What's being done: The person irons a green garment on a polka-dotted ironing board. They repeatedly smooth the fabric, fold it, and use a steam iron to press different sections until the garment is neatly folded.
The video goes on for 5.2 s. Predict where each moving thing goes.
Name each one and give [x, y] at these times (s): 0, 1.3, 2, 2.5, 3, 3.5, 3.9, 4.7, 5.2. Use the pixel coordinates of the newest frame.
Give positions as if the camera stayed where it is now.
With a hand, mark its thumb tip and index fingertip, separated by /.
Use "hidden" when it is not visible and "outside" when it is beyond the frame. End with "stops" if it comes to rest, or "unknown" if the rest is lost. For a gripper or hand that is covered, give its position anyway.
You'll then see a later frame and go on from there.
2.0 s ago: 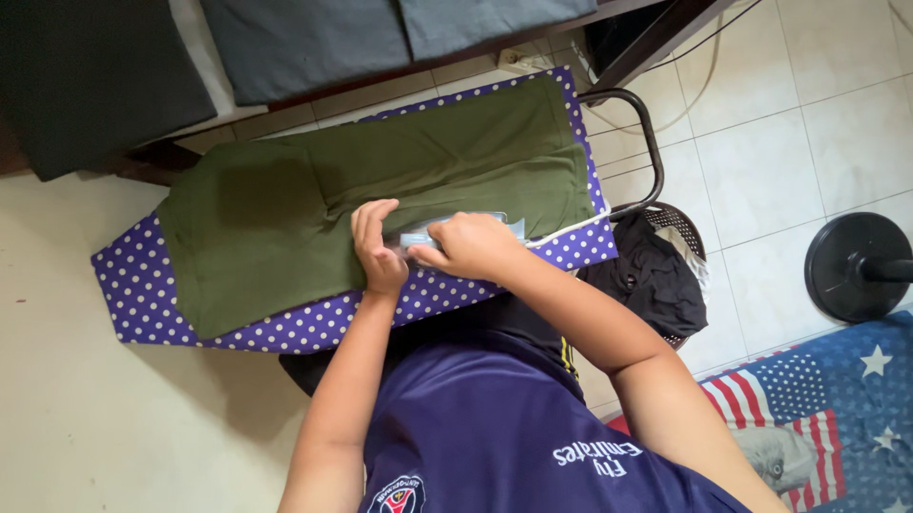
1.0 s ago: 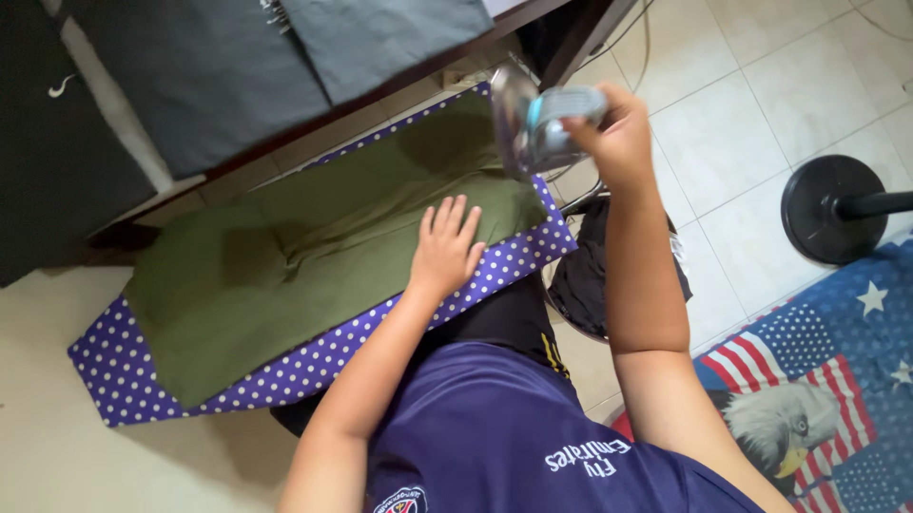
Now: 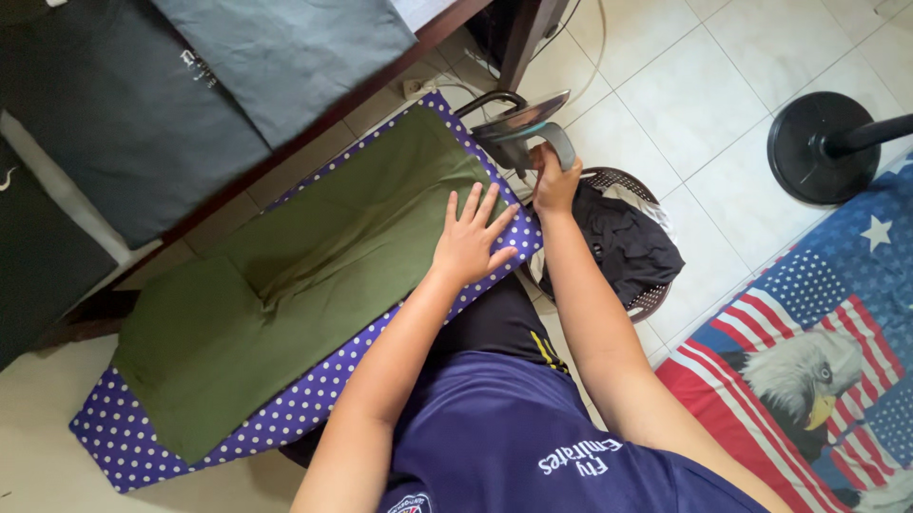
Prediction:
left hand: [516, 250]/[515, 206] [345, 303]/[294, 282] [192, 382]/[196, 378] [170, 370]/[182, 373] [179, 373]/[183, 382] [186, 373]/[149, 389] [239, 342]/[177, 342] [236, 309]/[172, 310] [253, 293]/[216, 272]
right hand: [546, 145]/[539, 146] [344, 262]/[327, 250] [221, 259]/[220, 241] [265, 355]/[247, 360] [276, 366]/[257, 367] [274, 352]/[252, 343] [284, 343]/[256, 316] [438, 182]/[455, 139] [444, 173]/[467, 157]

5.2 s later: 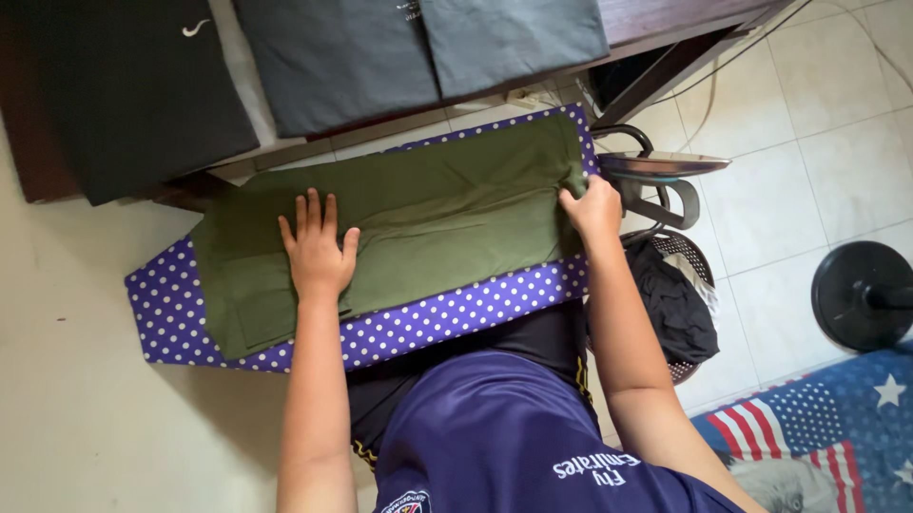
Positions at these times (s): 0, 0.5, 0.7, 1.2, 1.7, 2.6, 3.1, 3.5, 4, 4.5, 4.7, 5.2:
olive green garment: [397, 228] [400, 228] [401, 228] [456, 223] [411, 240] [407, 242] [412, 240] stops
left hand: [356, 228]/[330, 196] [352, 228]/[328, 196] [355, 231]/[328, 198] [448, 268]/[392, 205] [397, 241]/[414, 198] [348, 285]/[339, 293] [351, 279]/[342, 287] [348, 296]/[346, 309] [352, 269]/[342, 285] [348, 238]/[334, 254] [330, 237]/[327, 244] [327, 191]/[320, 200]
right hand: [560, 191]/[585, 184] [570, 199]/[594, 140] [581, 199]/[578, 142] [648, 174]/[643, 113] [425, 264]/[402, 192] [474, 223]/[467, 204] [506, 217]/[518, 227] [501, 227]/[522, 216] [470, 234]/[480, 186] [463, 205]/[479, 157] [463, 198]/[480, 149] [465, 196]/[481, 147]

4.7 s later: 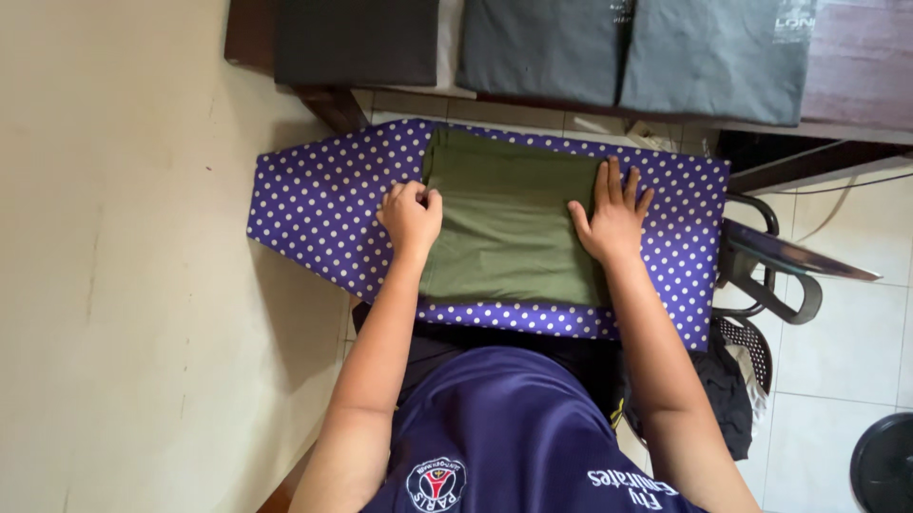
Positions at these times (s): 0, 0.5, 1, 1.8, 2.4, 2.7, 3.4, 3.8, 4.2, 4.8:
left hand: [435, 190]/[427, 196] [448, 147]/[437, 153] [432, 139]/[425, 146] [576, 291]/[590, 257] [460, 279]/[417, 240] [513, 242]/[480, 194] [528, 211]/[515, 166] [469, 180]/[437, 142] [520, 238]/[500, 192] [555, 241]/[531, 181]
right hand: [571, 203]/[607, 163] [572, 202]/[608, 162] [571, 202]/[609, 162] [615, 152]/[632, 142] [566, 259]/[606, 218] [535, 239]/[562, 193] [551, 210]/[585, 168] [567, 202]/[613, 165] [498, 248]/[506, 204] [659, 257]/[668, 236]

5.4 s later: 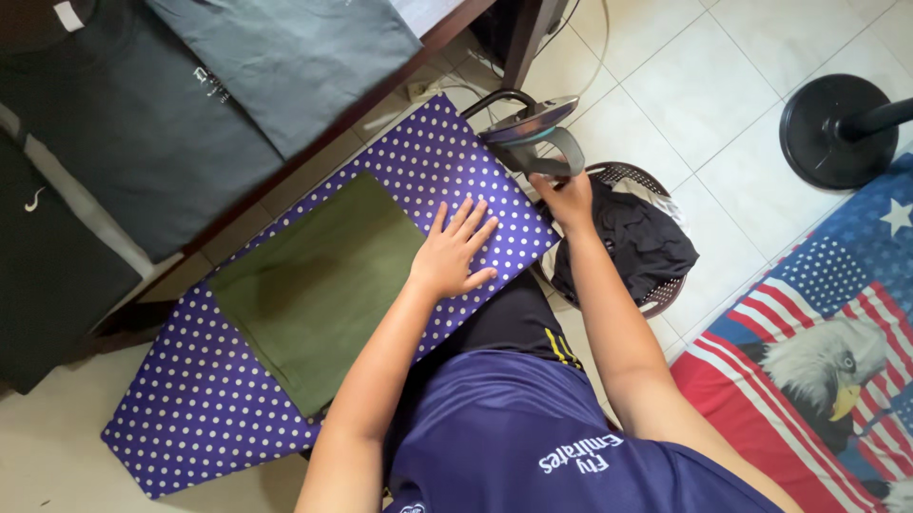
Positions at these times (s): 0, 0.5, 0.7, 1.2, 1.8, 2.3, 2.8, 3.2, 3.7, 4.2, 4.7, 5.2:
blue and silver steam iron: [532, 138] [542, 91] [486, 118] [324, 298] [321, 345] [311, 366] [291, 379] [279, 369] [286, 324] [273, 279] [227, 298] [343, 214]
left hand: [494, 273]/[493, 219] [490, 265]/[490, 212] [485, 263]/[479, 224] [336, 367]/[284, 361] [271, 330]/[257, 308] [270, 333]/[256, 311] [267, 333]/[255, 311] [232, 352]/[251, 310] [263, 335]/[233, 309] [280, 341]/[229, 303] [284, 343]/[226, 308] [277, 345]/[262, 299]
right hand: [535, 177]/[547, 171] [562, 87]/[553, 95] [512, 115]/[514, 133] [330, 288]/[355, 271] [333, 348]/[340, 322] [335, 381]/[349, 350] [302, 388]/[319, 358] [294, 383]/[310, 353] [288, 324]/[304, 301] [262, 259]/[287, 242] [209, 279]/[241, 261] [314, 184]/[346, 178]

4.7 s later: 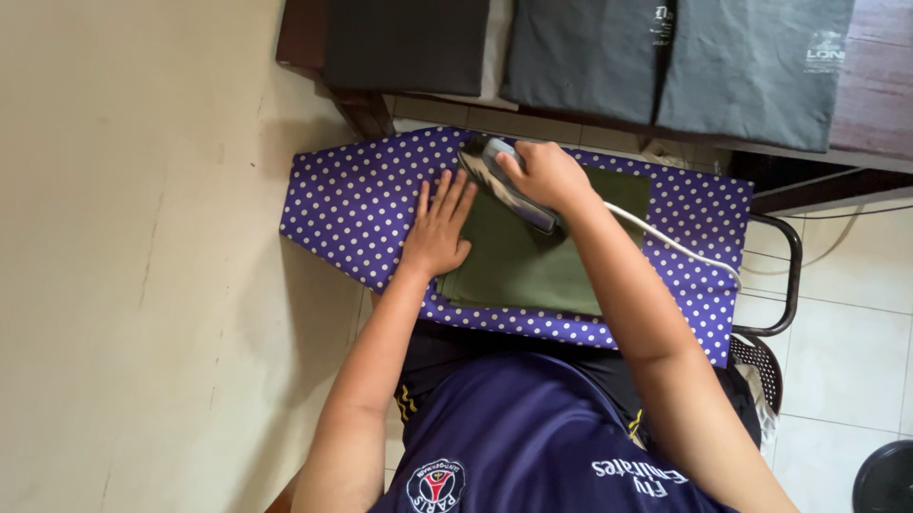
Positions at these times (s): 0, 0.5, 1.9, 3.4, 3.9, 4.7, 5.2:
blue and silver steam iron: [514, 182] [633, 210] [557, 294] [582, 302] [596, 241] [569, 209] [541, 199]
left hand: [464, 242]/[471, 182] [459, 238]/[486, 200] [470, 238]/[480, 207] [497, 220]/[494, 201] [521, 220]/[507, 183] [509, 213]/[488, 179] [469, 195]/[456, 166]
right hand: [498, 155]/[518, 165] [632, 171]/[644, 188] [530, 307]/[552, 300] [563, 314]/[581, 312] [591, 224]/[607, 233] [559, 184]/[575, 194] [526, 182]/[544, 188]

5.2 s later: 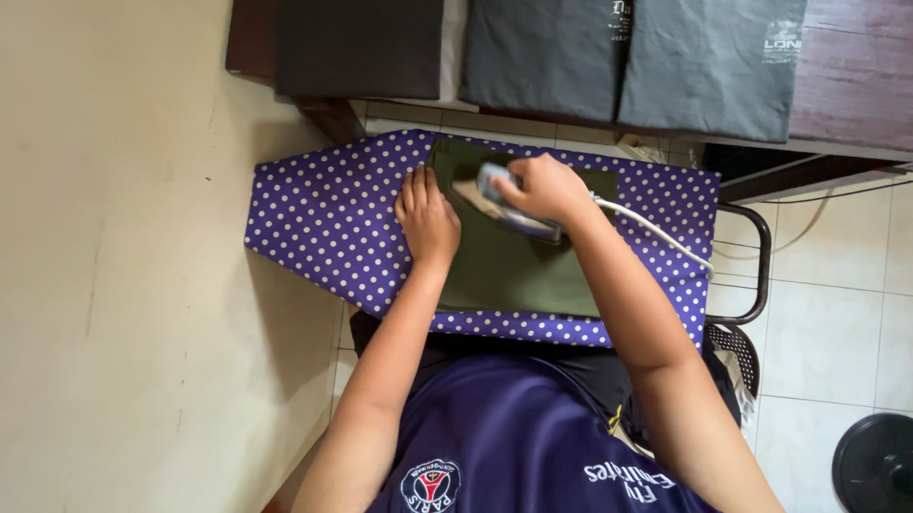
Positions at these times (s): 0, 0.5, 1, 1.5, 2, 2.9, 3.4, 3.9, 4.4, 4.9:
blue and silver steam iron: [514, 200] [506, 200] [639, 216] [544, 264] [543, 267] [599, 240] [572, 215] [563, 216] [678, 231] [713, 202]
left hand: [441, 198]/[426, 169] [473, 199]/[453, 161] [477, 202]/[460, 170] [465, 233]/[471, 203] [466, 247]/[477, 203] [512, 253]/[493, 203] [508, 205]/[489, 165] [509, 204]/[486, 162] [509, 204]/[488, 163] [598, 251]/[599, 205]
right hand: [497, 184]/[516, 188] [479, 174]/[498, 182] [648, 184]/[659, 208] [532, 250]/[549, 251] [514, 276]/[534, 271] [600, 209]/[607, 227] [563, 188]/[575, 199] [560, 185]/[570, 200] [678, 229]/[684, 234] [755, 210]/[760, 212]

